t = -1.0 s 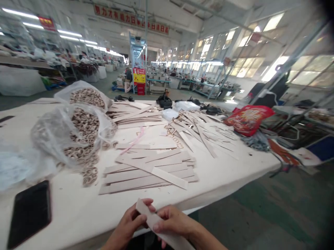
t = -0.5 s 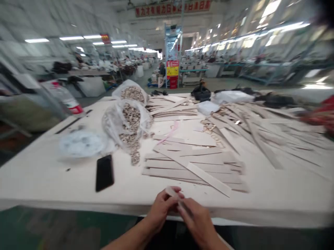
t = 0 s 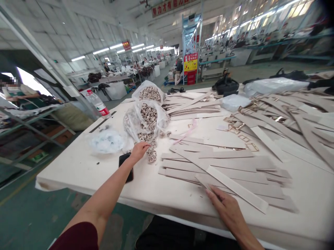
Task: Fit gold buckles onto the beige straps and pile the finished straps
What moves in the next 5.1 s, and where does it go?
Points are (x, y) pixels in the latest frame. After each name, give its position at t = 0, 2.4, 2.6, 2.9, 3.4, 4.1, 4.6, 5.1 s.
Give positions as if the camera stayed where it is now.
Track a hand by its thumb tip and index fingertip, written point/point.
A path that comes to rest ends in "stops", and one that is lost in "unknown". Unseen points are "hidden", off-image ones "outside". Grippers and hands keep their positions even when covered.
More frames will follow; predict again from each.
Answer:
beige strap: (216, 192) (212, 195) (210, 198) (231, 230) (218, 200) (206, 194) (207, 199) (225, 179)
beige keeper loop: (150, 144) hidden (205, 192) (203, 183) (205, 188) hidden hidden hidden
right hand: (207, 191)/(205, 186) (214, 210)/(207, 200) (211, 206)/(208, 198) (220, 206)/(218, 210) (212, 196)/(213, 201) (192, 178)/(190, 178) (194, 179)/(192, 181) (221, 172)/(217, 173)

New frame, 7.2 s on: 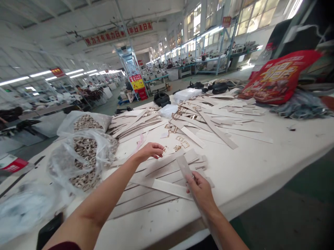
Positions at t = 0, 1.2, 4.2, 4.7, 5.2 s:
beige strap: (196, 194) outside hidden hidden outside
gold buckle: (164, 151) (140, 242) hidden hidden outside
left hand: (163, 154)/(164, 153) (145, 220)/(148, 216) unknown
right hand: (187, 177)/(185, 177) (157, 244)/(160, 242) unknown

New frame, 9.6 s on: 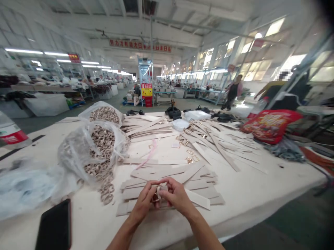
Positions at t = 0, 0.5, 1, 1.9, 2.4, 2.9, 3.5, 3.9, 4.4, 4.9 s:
beige strap: (187, 194) (238, 220) outside outside outside outside outside outside outside (215, 194)
gold buckle: (156, 197) (196, 215) (181, 239) outside outside outside outside outside outside hidden
beige keeper loop: (160, 190) hidden hidden outside outside outside outside outside outside hidden
left hand: (158, 186)/(161, 185) (201, 213)/(195, 209) unknown
right hand: (162, 191)/(161, 183) (223, 241)/(211, 199) outside outside outside outside outside outside outside unknown

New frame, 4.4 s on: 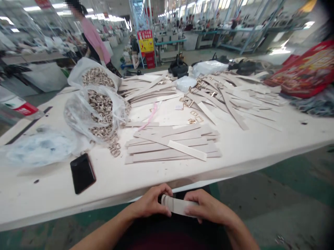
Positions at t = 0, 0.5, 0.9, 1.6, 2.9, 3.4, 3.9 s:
beige strap: (192, 210) (205, 148) (216, 101) (216, 101) hidden hidden hidden
beige strap: (170, 144) (170, 144) (166, 144) (183, 183) (176, 167) (175, 169) (175, 170)
left hand: (171, 215)/(172, 195) (162, 184)/(166, 176) (163, 184)/(166, 177) (165, 163)/(167, 161) (104, 136)/(105, 137) (112, 139)/(116, 137) (109, 140)/(113, 136)

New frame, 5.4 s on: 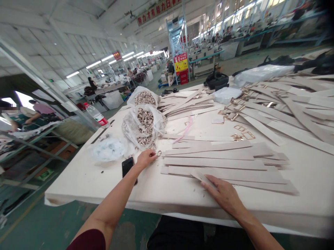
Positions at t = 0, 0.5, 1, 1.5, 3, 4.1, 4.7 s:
beige strap: (219, 194) (213, 192) (206, 190) (244, 210) (240, 214) (268, 180) (283, 204)
gold buckle: hidden hidden hidden hidden hidden (242, 125) (224, 129)
beige keeper loop: (156, 156) (180, 172) (193, 180) (195, 183) (204, 182) (260, 173) (267, 182)
left hand: (157, 157)/(156, 157) (178, 167)/(178, 169) (192, 174)/(190, 173) (197, 177)/(197, 174) (207, 181)/(202, 173) (240, 124)/(242, 123) (226, 130)/(225, 129)

